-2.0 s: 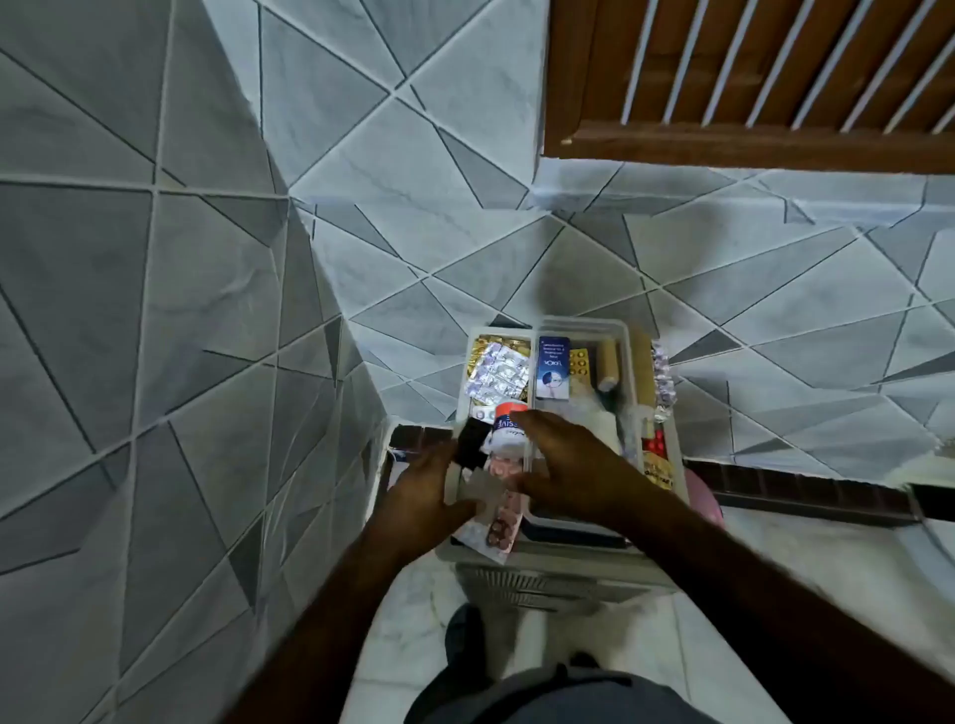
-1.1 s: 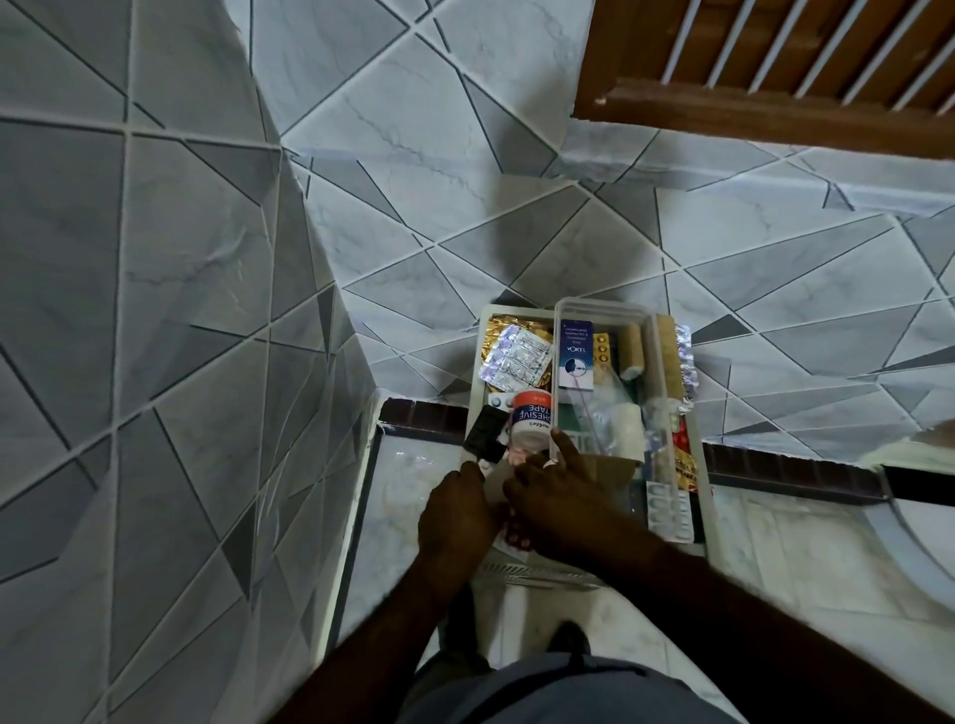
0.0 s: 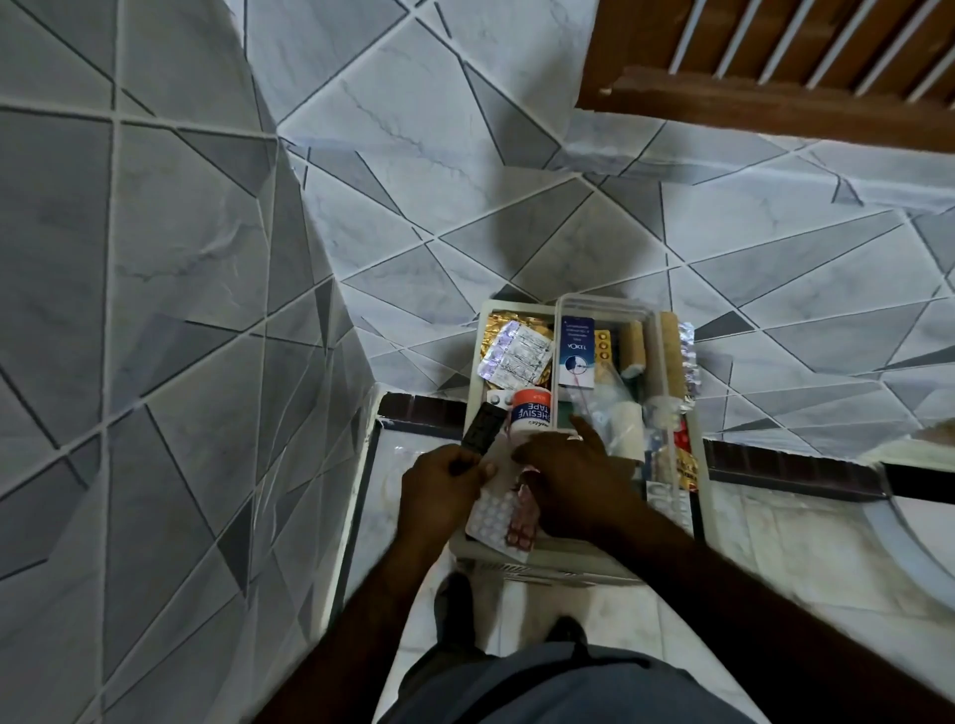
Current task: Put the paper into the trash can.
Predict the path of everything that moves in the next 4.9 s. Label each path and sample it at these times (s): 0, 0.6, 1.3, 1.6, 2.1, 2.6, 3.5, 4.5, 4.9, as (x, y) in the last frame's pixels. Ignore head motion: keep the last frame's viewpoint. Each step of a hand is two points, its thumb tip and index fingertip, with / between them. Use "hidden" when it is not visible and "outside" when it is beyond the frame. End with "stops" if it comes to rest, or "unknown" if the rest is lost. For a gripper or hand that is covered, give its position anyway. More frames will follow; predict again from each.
small white paper square: (503, 463) (570, 423) (715, 420) (758, 423) (826, 450) (841, 467) (762, 470) hidden hidden
left hand: (493, 462)/(487, 465) (556, 415)/(557, 411) (685, 415)/(687, 410) (699, 425)/(697, 416) (799, 446)/(805, 445) (804, 458)/(797, 446) (746, 469)/(720, 451) (854, 409)/(854, 390) (732, 384)/(713, 342)
right hand: (525, 471)/(510, 444) (597, 420)/(585, 404) (748, 441)/(746, 418) (791, 439)/(793, 421) (861, 470)/(855, 454) (870, 485)/(866, 474) (783, 483)/(773, 487) (840, 398)/(832, 387) (754, 362)/(745, 345)

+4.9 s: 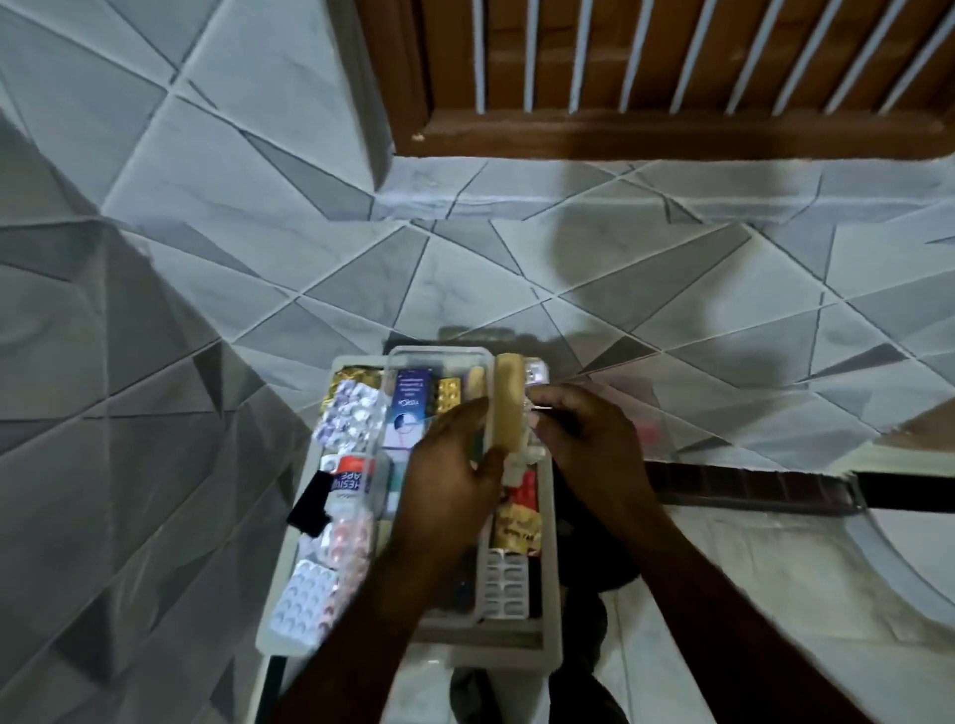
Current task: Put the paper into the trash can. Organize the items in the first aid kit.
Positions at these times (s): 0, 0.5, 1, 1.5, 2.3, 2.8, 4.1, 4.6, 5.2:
long translucent paper wrapper: (425, 471) (421, 478) (417, 475) (498, 421) (664, 481) (628, 508) hidden hidden hidden
left hand: (505, 445)/(491, 398) (424, 543)/(412, 509) (441, 552)/(423, 533) (443, 437)/(447, 427) (627, 464)/(626, 462) (607, 487)/(606, 484) (535, 420)/(546, 395) (314, 431)/(320, 407) (315, 522)/(330, 452)
right hand: (534, 417)/(523, 398) (419, 479)/(424, 441) (425, 466)/(422, 450) (510, 411)/(509, 397) (681, 473)/(687, 466) (636, 500)/(642, 491) (605, 420)/(606, 392) (474, 419)/(473, 395) (505, 424)/(504, 400)

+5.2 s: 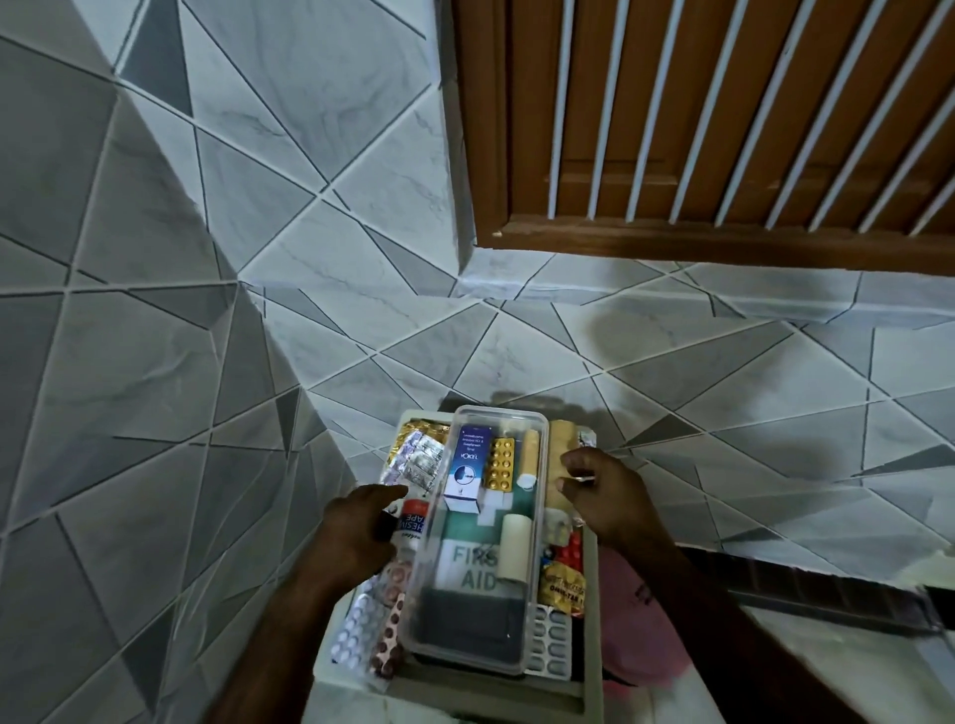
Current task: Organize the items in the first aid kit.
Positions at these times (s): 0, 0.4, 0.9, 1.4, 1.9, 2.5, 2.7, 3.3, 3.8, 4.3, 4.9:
adhesive tape roll: (412, 522) (411, 521) (416, 521) (416, 521) (410, 519) (403, 478) (442, 498) (462, 531) (463, 530) (464, 530) (455, 528)
long tan bandage roll: (561, 463) (561, 463) (558, 462) (559, 461) (563, 451) (540, 439) (509, 452) (498, 451) (497, 454) (496, 456) (496, 469)
left hand: (388, 553)/(405, 492) (387, 573)/(417, 495) (398, 562)/(425, 491) (400, 548)/(423, 485) (401, 546)/(410, 472) (398, 505)/(399, 431) (436, 521)/(445, 450) (445, 545)/(466, 490) (446, 547)/(465, 492) (449, 551)/(465, 489) (368, 478)/(365, 460)
right hand: (561, 482)/(560, 460) (571, 483)/(578, 473) (551, 483)/(570, 473) (545, 489)/(571, 470) (553, 474)/(576, 459) (532, 467)/(558, 441) (500, 479)/(528, 445) (480, 475)/(517, 442) (487, 476)/(506, 459) (487, 475)/(500, 470) (543, 472)/(545, 477)

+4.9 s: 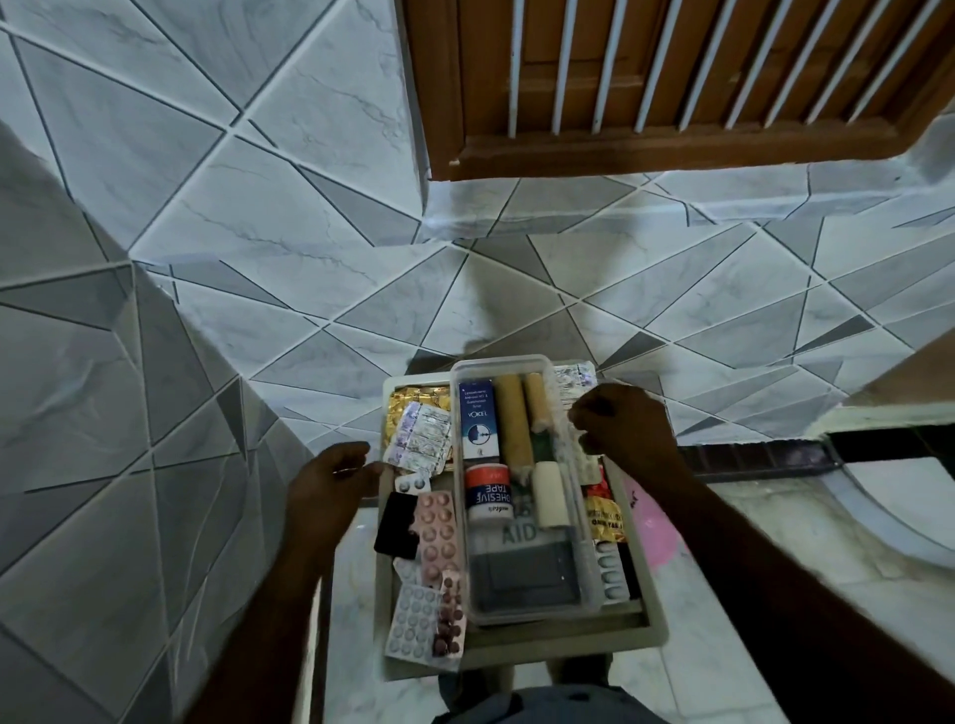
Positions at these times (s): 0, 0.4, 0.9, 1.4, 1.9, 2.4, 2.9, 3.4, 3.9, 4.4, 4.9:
black medicine strip: (397, 525) (397, 525) (403, 520) (395, 516) (392, 518) (386, 517) (437, 498) (468, 540) (496, 579) stops
small gold foil pill pack: (604, 518) (604, 518) (605, 517) (603, 520) (604, 519) (604, 518) (594, 473) (551, 554) (545, 577) stops
left hand: (384, 463)/(372, 444) (388, 490)/(387, 479) (414, 519)/(380, 495) (405, 523)/(386, 502) (393, 521)/(383, 510) (374, 522)/(377, 510) (418, 496)/(421, 482) (505, 537)/(503, 525) (420, 509)/(421, 507) (446, 610)/(406, 590) (461, 616)/(419, 580)
right hand: (574, 414)/(576, 419) (609, 481)/(608, 484) (603, 501)/(617, 487) (598, 516)/(601, 490) (594, 554)/(583, 492) (597, 550)/(587, 494) (592, 507)/(602, 462) (557, 565)/(545, 519) (609, 497)/(614, 468) (591, 600)/(596, 532) (589, 594)/(593, 527)

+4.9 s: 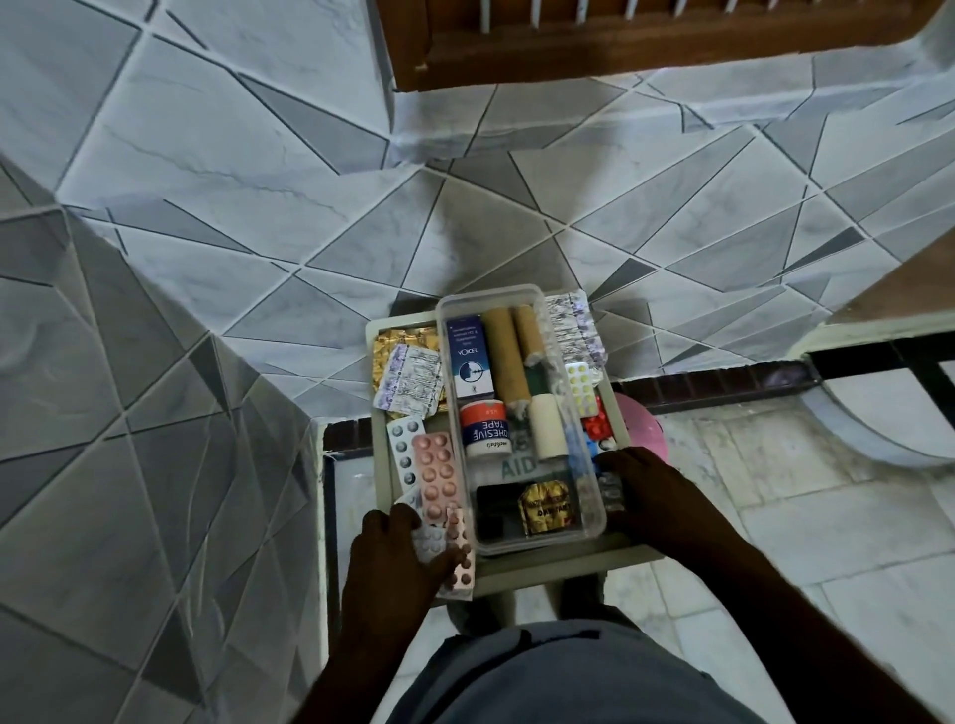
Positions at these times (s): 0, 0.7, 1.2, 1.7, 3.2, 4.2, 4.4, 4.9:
narrow strip of dark red pills: (460, 552) (454, 533) (451, 531) (436, 479) (485, 504) stops
silver capsule blister pack: (609, 490) (615, 483) (614, 485) (621, 427) hidden (509, 505) stops
left hand: (466, 549)/(421, 519) (467, 549)/(441, 518) (463, 551)/(455, 537) (428, 497)/(430, 479) (411, 507)/(406, 504) (438, 478)/(414, 471) (447, 479)/(422, 476) (438, 471)/(433, 480)
right hand: (591, 517)/(592, 455) (605, 503)/(600, 449) (620, 477)/(615, 459) (638, 417)/(628, 393) (482, 514)/(466, 488) (606, 405)/(609, 416) (576, 393)/(594, 397) (581, 403)/(591, 405)

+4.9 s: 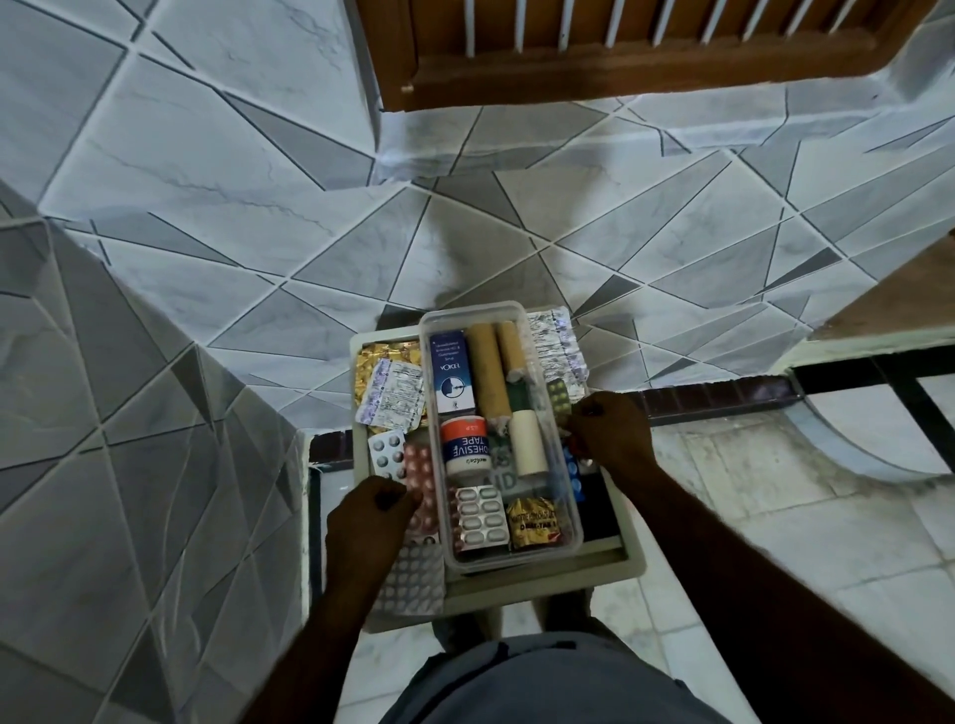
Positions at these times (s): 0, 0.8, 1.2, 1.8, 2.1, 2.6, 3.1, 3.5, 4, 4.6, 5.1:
pink pill blister pack: (419, 487) (425, 480) (481, 511) (504, 495) (499, 487) (496, 505) (506, 503) stops
small yellow pill blister pack: (560, 400) (514, 450) (500, 458) stops
bright red pill blister pack: (572, 434) (572, 434) (572, 434) (572, 434) (572, 434) (572, 434) (572, 433) (570, 430) (571, 434) (570, 433) (575, 411)
silver round-pill blister strip: hidden hidden hidden (394, 517) (394, 517) (394, 517) (394, 517) (412, 522) (419, 525) (405, 516) (388, 481)
left hand: (417, 487)/(411, 496) (411, 481)/(412, 491) (471, 512)/(464, 512) (494, 495)/(487, 482) (508, 513)/(509, 504) (474, 501)/(485, 490) (400, 524)/(387, 496) (420, 527)/(401, 486) (411, 508)/(406, 500) (398, 489)/(401, 485) (360, 457)/(365, 453)
right hand: (561, 420)/(571, 422) (525, 453)/(527, 449) (526, 460)/(521, 464) (516, 484)/(513, 471) (507, 493)/(496, 474) (501, 498)/(487, 482) (570, 444)/(568, 410) (569, 456)/(559, 404) (566, 444)/(562, 413) (564, 450)/(559, 413) (584, 411)/(587, 403)

